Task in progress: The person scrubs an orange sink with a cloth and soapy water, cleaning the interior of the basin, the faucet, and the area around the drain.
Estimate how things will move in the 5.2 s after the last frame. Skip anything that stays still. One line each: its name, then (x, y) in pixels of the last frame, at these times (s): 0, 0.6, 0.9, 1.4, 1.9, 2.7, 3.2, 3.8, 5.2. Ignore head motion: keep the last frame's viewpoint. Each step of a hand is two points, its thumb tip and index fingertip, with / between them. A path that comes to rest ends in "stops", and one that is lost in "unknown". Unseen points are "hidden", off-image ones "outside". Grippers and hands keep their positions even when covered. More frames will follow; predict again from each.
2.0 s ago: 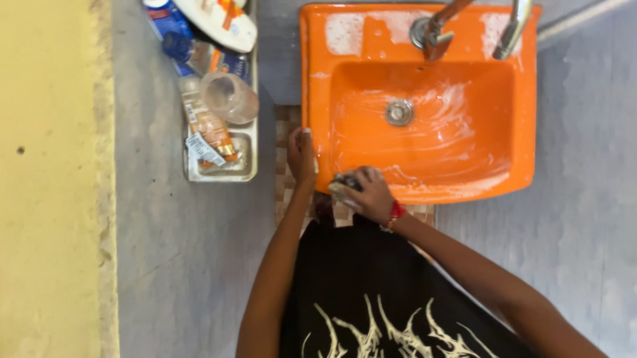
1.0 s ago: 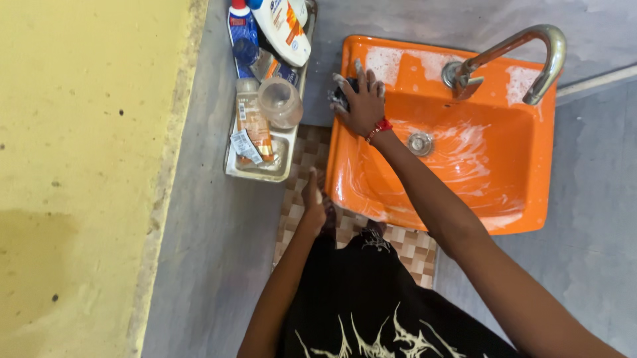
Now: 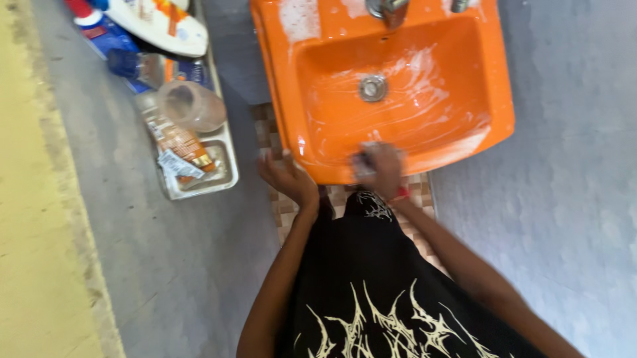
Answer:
dark soapy scrubbing cloth: (364, 164) (462, 121) (416, 146) (428, 120) (407, 110) (414, 113) (419, 112) (414, 116) outside
left hand: (286, 153)/(270, 151) (353, 153)/(350, 147) (395, 160)/(390, 156) (395, 97)/(419, 102) (379, 103)/(395, 94) (384, 97)/(400, 92) (386, 101)/(402, 95) (382, 104)/(400, 96) outside
right hand: (351, 158)/(359, 144) (443, 125)/(457, 113) (405, 151)/(413, 141) (438, 123)/(442, 104) (424, 111)/(425, 110) (431, 112)/(430, 108) (436, 109)/(436, 102) (430, 118)/(431, 112) outside

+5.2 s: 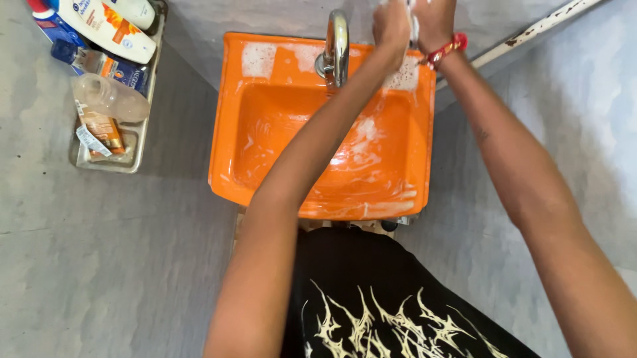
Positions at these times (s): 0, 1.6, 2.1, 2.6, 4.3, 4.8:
dark soapy scrubbing cloth: (413, 22) (375, 43) (349, 121) (326, 132) (332, 172) (263, 169)
left hand: outside/(407, 5) (305, 94)/(287, 54) (247, 100)/(212, 81) (238, 98)/(209, 89) (229, 97)/(215, 100) (242, 109)/(219, 103)
right hand: outside (379, 57)/(373, 50) (348, 135)/(345, 123) (328, 139)/(323, 139) (322, 173)/(330, 157) (255, 175)/(257, 164)

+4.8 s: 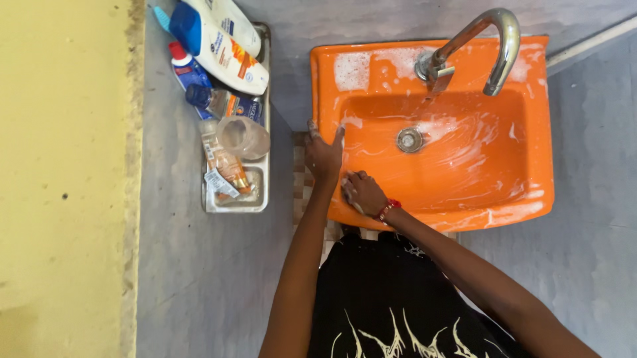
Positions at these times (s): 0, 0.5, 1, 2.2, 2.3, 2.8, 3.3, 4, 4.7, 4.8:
dark soapy scrubbing cloth: (351, 185) (470, 175) (459, 140) (353, 143) (368, 181) (349, 136) (466, 158) (320, 130) (318, 68) (319, 75)
left hand: (342, 132)/(309, 124) (345, 149)/(307, 137) (342, 151)/(307, 141) (341, 148)/(310, 144) (339, 147)/(308, 142) (328, 147)/(311, 144) (333, 149)/(307, 150) (307, 188)/(320, 193) (311, 179)/(315, 174) (322, 171)/(312, 168)
right hand: (344, 193)/(343, 180) (459, 176)/(470, 175) (449, 142)/(459, 134) (350, 152)/(353, 146) (373, 181)/(371, 168) (347, 150)/(346, 140) (456, 177)/(456, 159) (318, 144)/(314, 131) (317, 90)/(315, 76) (315, 95)/(313, 83)

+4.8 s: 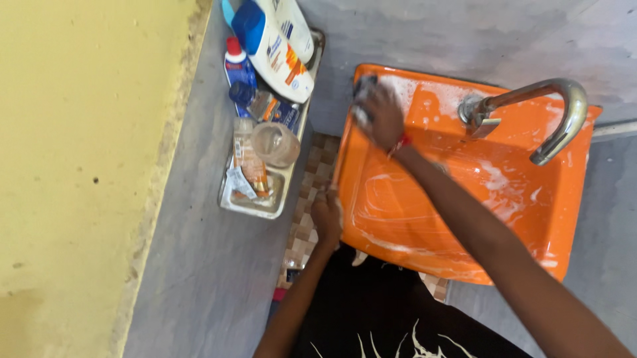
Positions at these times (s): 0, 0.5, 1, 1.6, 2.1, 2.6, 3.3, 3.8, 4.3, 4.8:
dark soapy scrubbing cloth: (364, 97) (418, 81) (426, 84) (423, 88) (365, 98) (366, 97) (358, 147) (357, 206) (423, 227) (455, 238)
left hand: (336, 189)/(328, 182) (379, 137)/(346, 112) (384, 124)/(358, 86) (385, 128)/(351, 93) (384, 128)/(351, 96) (382, 124)/(354, 95) (364, 163)/(346, 139) (358, 212)/(341, 193) (421, 231)/(408, 226) (446, 236)/(436, 229)
right hand: (354, 115)/(356, 103) (403, 94)/(405, 83) (408, 89)/(418, 84) (402, 91)/(408, 88) (365, 109)/(363, 86) (358, 105)/(360, 92) (357, 163)/(352, 138) (363, 218)/(355, 199) (425, 229)/(423, 217) (459, 235)/(459, 231)

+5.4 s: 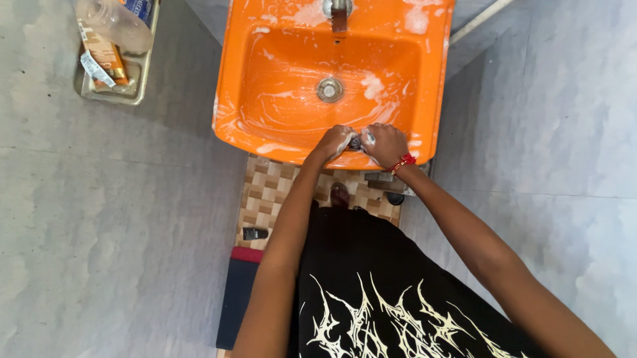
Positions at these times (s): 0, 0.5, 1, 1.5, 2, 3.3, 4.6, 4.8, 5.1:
dark soapy scrubbing cloth: (354, 141) (343, 126) (327, 129) (382, 68) (385, 69) (365, 88) (351, 105) (340, 115) (329, 116)
left hand: (354, 134)/(354, 140) (329, 103)/(352, 115) (335, 115)/(349, 120) (393, 61)/(402, 69) (347, 92)/(352, 86) (255, 53)/(226, 45) (252, 45)/(225, 38) (253, 48)/(224, 39) (250, 47)/(228, 32)
right hand: (363, 135)/(370, 135) (336, 120)/(340, 104) (322, 115)/(324, 109) (379, 50)/(384, 41) (371, 73)/(382, 61) (366, 90)/(367, 83) (354, 118)/(355, 114) (343, 123)/(345, 118) (333, 127)/(333, 120)

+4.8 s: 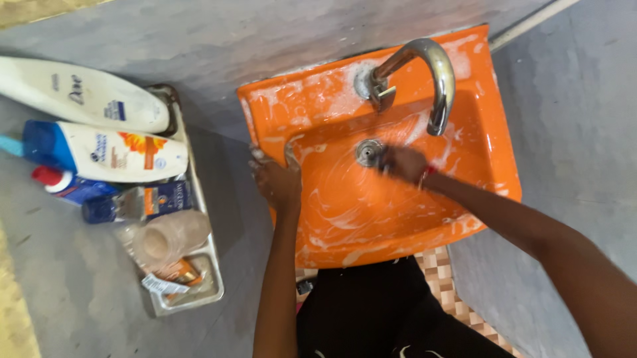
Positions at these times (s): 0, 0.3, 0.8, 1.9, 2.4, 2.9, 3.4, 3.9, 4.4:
dark soapy scrubbing cloth: (381, 159) (371, 165) (379, 150) (381, 159) (379, 178) (358, 208) (402, 181) (467, 113) (534, 76)
left hand: (290, 146)/(251, 146) (288, 148)/(256, 140) (345, 183)/(350, 163) (371, 169)/(367, 161) (369, 178)/(370, 178) (369, 196)/(359, 201) (386, 155)/(405, 156) (441, 83)/(464, 80) (514, 37)/(516, 51)
right hand: (389, 168)/(388, 161) (380, 177)/(377, 168) (381, 160)/(383, 148) (382, 163)/(381, 154) (379, 179)/(377, 172) (368, 200)/(363, 198) (409, 179)/(406, 175) (486, 108)/(483, 110) (579, 52)/(569, 71)

